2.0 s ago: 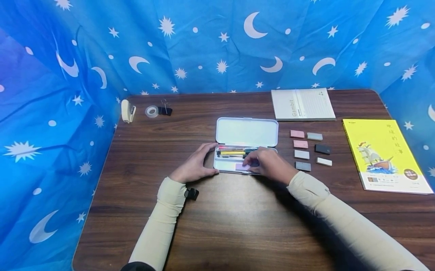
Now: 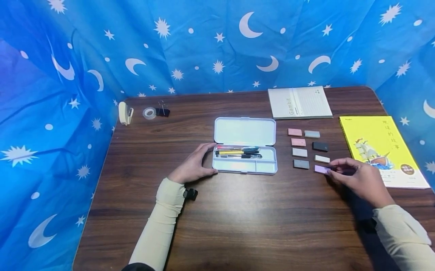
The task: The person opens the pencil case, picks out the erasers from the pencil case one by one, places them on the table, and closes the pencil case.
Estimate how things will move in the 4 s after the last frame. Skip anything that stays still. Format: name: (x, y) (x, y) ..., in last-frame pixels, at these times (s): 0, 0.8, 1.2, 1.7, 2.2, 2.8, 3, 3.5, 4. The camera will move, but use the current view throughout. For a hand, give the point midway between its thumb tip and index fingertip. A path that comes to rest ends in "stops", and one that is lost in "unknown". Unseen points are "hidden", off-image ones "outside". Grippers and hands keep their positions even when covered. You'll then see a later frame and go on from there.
pale blue hinged pencil case: (245, 147) (245, 146) (245, 147) (246, 155) (244, 160) stops
right hand: (332, 169) (279, 118) (278, 117) (284, 137) (281, 166) (278, 172) stops

